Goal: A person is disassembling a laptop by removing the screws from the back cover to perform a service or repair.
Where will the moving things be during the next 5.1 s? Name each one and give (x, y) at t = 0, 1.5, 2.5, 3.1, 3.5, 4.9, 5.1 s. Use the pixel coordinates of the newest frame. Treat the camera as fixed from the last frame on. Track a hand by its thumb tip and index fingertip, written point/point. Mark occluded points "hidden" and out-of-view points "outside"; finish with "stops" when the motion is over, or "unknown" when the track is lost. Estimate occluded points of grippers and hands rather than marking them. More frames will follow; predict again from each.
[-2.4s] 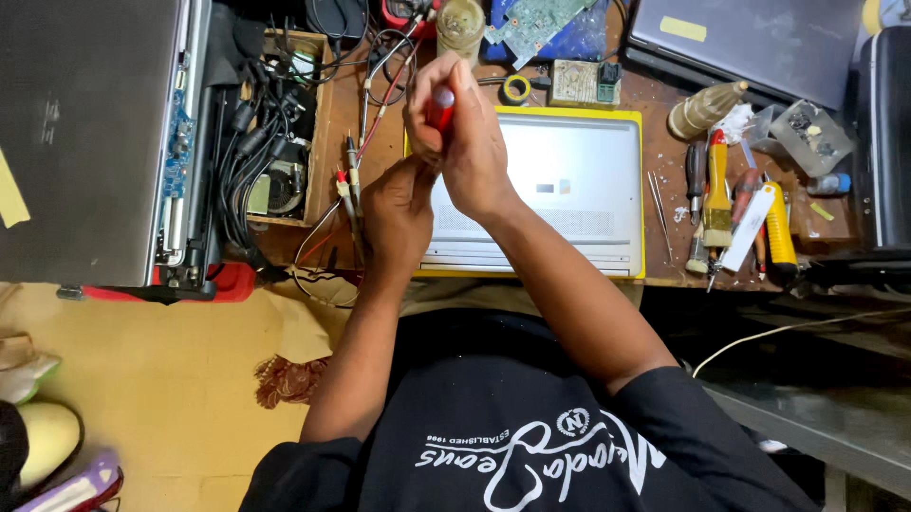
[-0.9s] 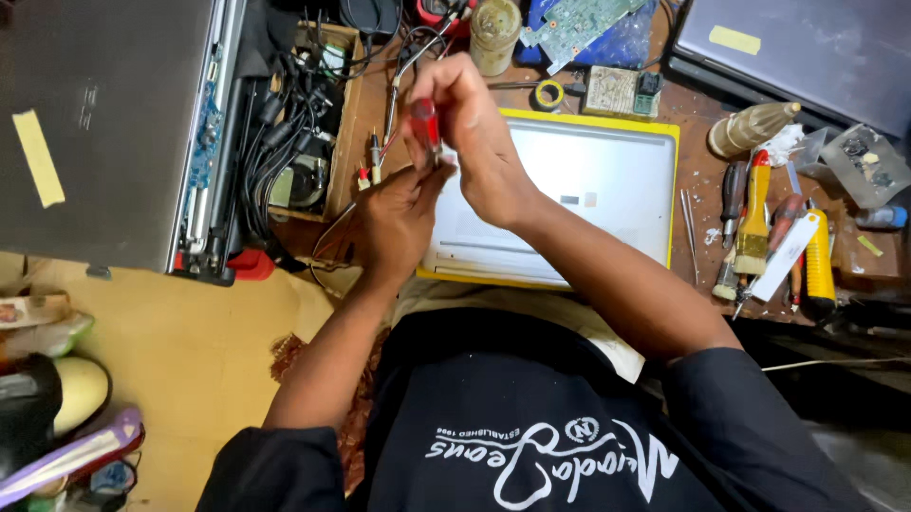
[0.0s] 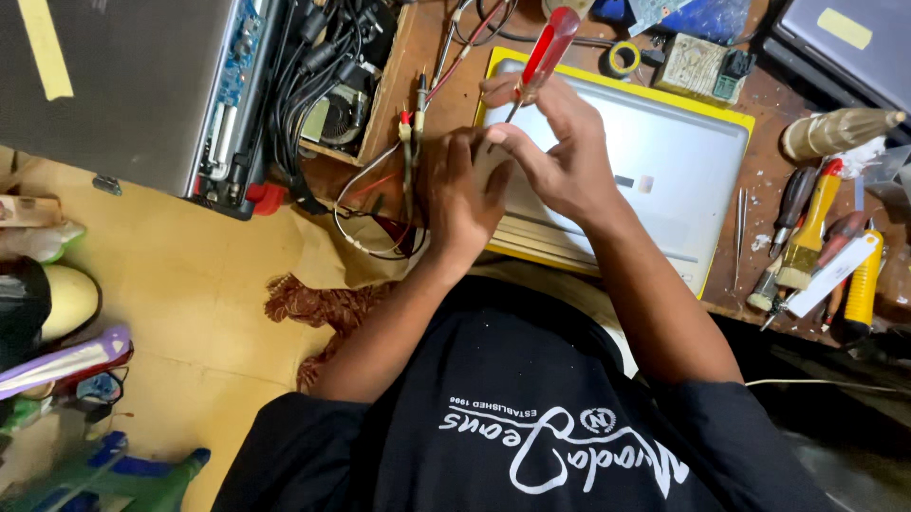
red-handled screwdriver: (524, 91) (681, 76) (871, 142) (895, 29) (853, 29) (811, 26) (833, 25)
left hand: (507, 161)/(484, 135) (533, 158)/(526, 158) (671, 137)/(670, 123) (734, 148)/(728, 109) (735, 146)/(730, 111) stops
right hand: (488, 130)/(490, 107) (635, 93)/(642, 79) (808, 136)/(836, 117) (858, 45)/(869, 34) (831, 36)/(850, 30) outside outside

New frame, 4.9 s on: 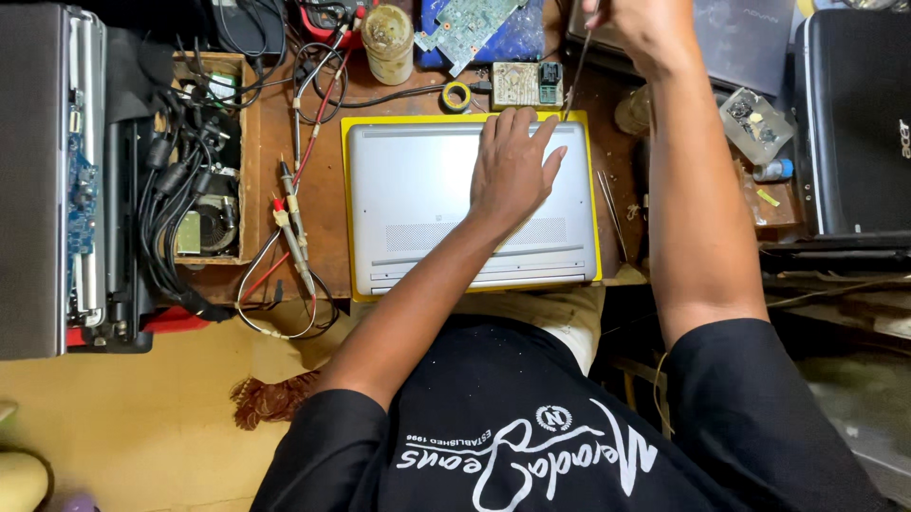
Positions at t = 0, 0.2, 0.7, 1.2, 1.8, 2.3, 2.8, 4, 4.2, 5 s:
red-handled screwdriver: (588, 40) (599, 36) (593, 33) (587, 35) (596, 36) (593, 34) (639, 22) (397, 25) (368, 28) (366, 17)
left hand: (563, 148)/(555, 122) (562, 146)/(555, 121) (562, 148)/(554, 121) (562, 148)/(554, 122) (564, 148)/(554, 122) (562, 148)/(554, 121) (559, 139)/(549, 117) (390, 137)/(361, 124) (388, 140)/(358, 123) (375, 121)/(370, 121)
right hand: outside outside (583, 4)/outside (575, 24)/(589, 26) (600, 28)/(584, 25) (576, 40)/(591, 35) (621, 30)/(623, 26) (388, 31)/(392, 27) (364, 42)/(360, 40) (347, 30)/(385, 41)

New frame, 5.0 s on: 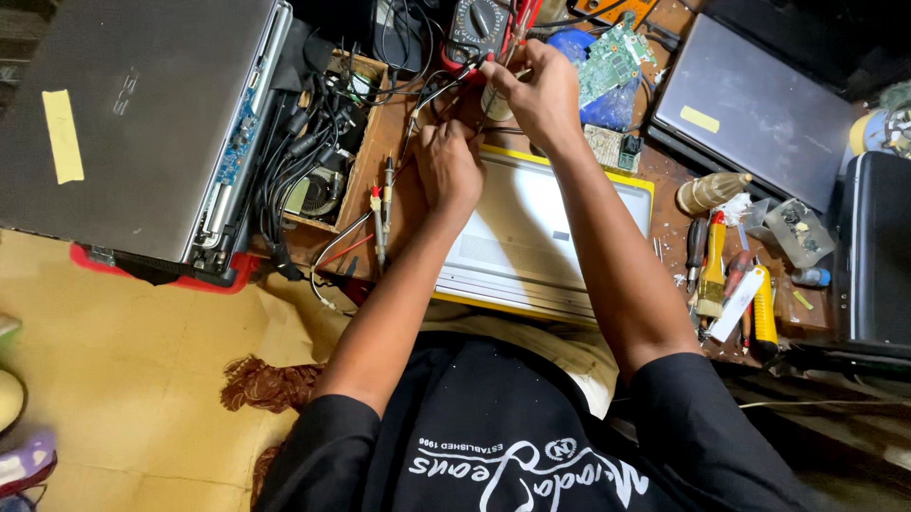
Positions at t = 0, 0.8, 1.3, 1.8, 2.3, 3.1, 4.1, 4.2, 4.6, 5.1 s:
red-handled screwdriver: (508, 57) (496, 52) (503, 50) (500, 52) (497, 56) (486, 55) (493, 57) stops
grimy beige plastic jar: (497, 98) (507, 80) (517, 73) (521, 67) stops
right hand: (489, 62)/(517, 78) (492, 102)/(534, 41) (513, 89)/(552, 11) outside/(532, 33) (507, 13)/(497, 18) (473, 56)/(480, 63) (477, 63)/(485, 64) (482, 63)/(483, 61) (489, 65)/(480, 69) (492, 68)/(478, 64)

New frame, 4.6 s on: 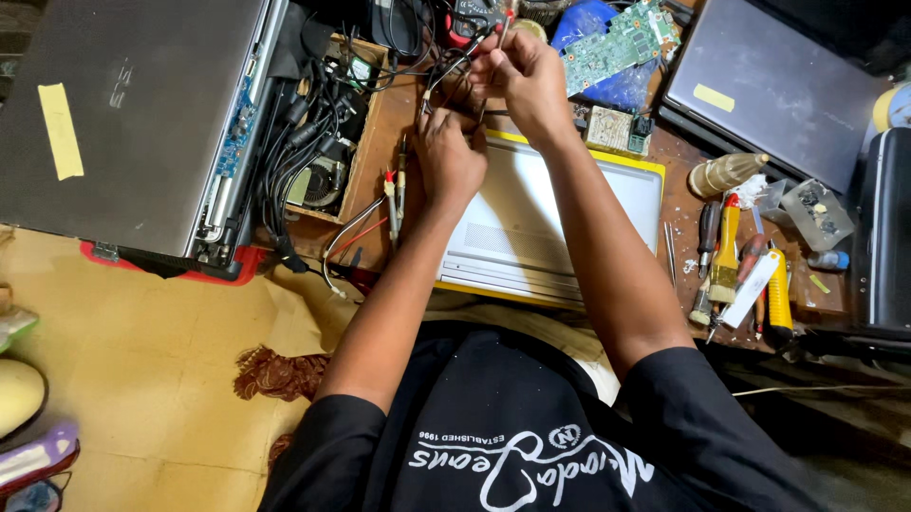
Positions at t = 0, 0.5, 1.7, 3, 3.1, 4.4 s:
red-handled screwdriver: (500, 46) (501, 41) (713, 185) (694, 214) hidden hidden
left hand: (480, 129)/(470, 133) (480, 128)/(471, 130) (611, 183)/(610, 170) (611, 195)/(611, 174) stops
right hand: (492, 50)/(482, 54) (495, 54)/(480, 49) (705, 206)/(696, 199) (685, 215)/(684, 207) (669, 190)/(677, 181) (660, 182)/(660, 181)

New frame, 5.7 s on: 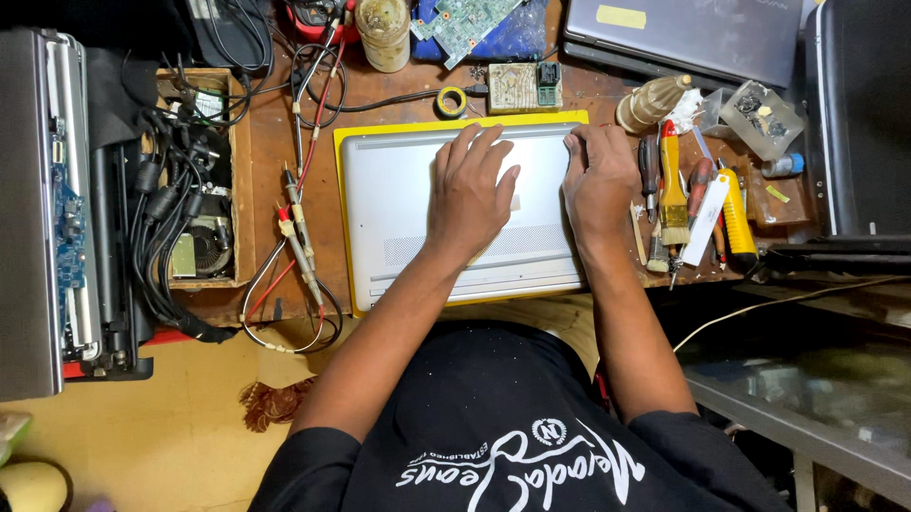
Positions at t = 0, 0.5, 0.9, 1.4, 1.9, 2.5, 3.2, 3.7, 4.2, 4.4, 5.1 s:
gray rubber foot strip: (448, 139) (448, 139) (448, 139) (448, 139) (448, 139) (448, 139) (448, 139) (450, 140) (448, 146) (478, 161) (467, 151)
left hand: (515, 169)/(510, 148) (515, 168)/(510, 147) (515, 168)/(510, 147) (513, 168)/(511, 150) (510, 162)/(510, 150) (510, 165)/(510, 152) (510, 166)/(509, 154) (509, 166)/(508, 154) (500, 162)/(505, 145) (485, 171)/(482, 145) (456, 179)/(463, 169)
right hand: (570, 135)/(572, 136) (570, 137)/(571, 139) (570, 135)/(571, 137) (571, 129)/(579, 135) (575, 125)/(578, 135) (565, 129)/(573, 137) (566, 141)/(576, 133) (575, 130)/(580, 133) (548, 149)/(549, 157) (489, 195)/(491, 200) (493, 225)/(498, 223)

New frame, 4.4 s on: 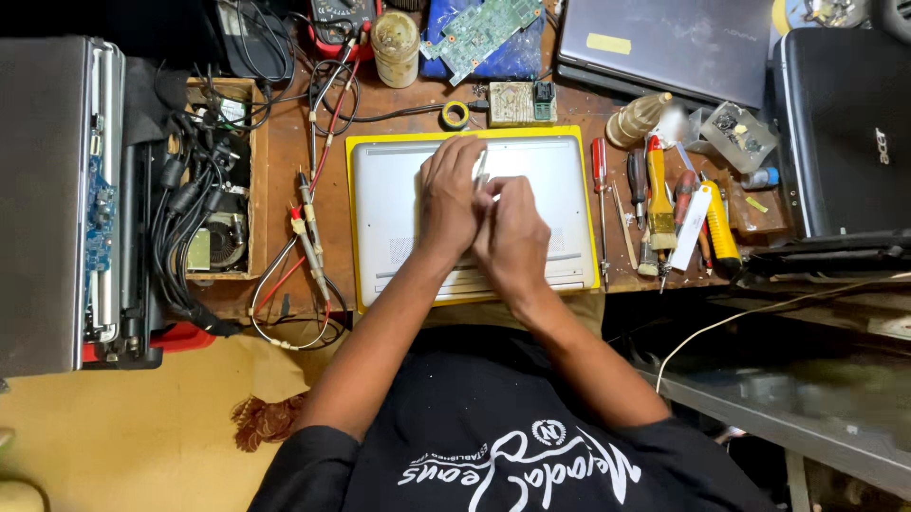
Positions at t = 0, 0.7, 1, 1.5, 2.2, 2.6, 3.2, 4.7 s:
silver laptop: (473, 220) (473, 220) (473, 220) (473, 220) (473, 220) (470, 216) (499, 191) (462, 193)
gray rubber foot strip: (480, 162) (470, 155) (475, 151) (472, 144) (472, 144) (469, 146) (509, 144) hidden
left hand: (485, 175)/(483, 151) (459, 179)/(466, 171) (470, 174)/(478, 158) (517, 195)/(511, 160) (484, 203)/(473, 181) (380, 188)/(352, 186) (330, 161)/(329, 141) (328, 209)/(321, 184)
right hand: (489, 193)/(491, 198) (494, 218)/(498, 217) (536, 220)/(539, 223) (536, 229)/(538, 231) (570, 220)/(582, 192) (581, 181)/(583, 174) (686, 162)/(658, 144) (533, 199)/(584, 166)

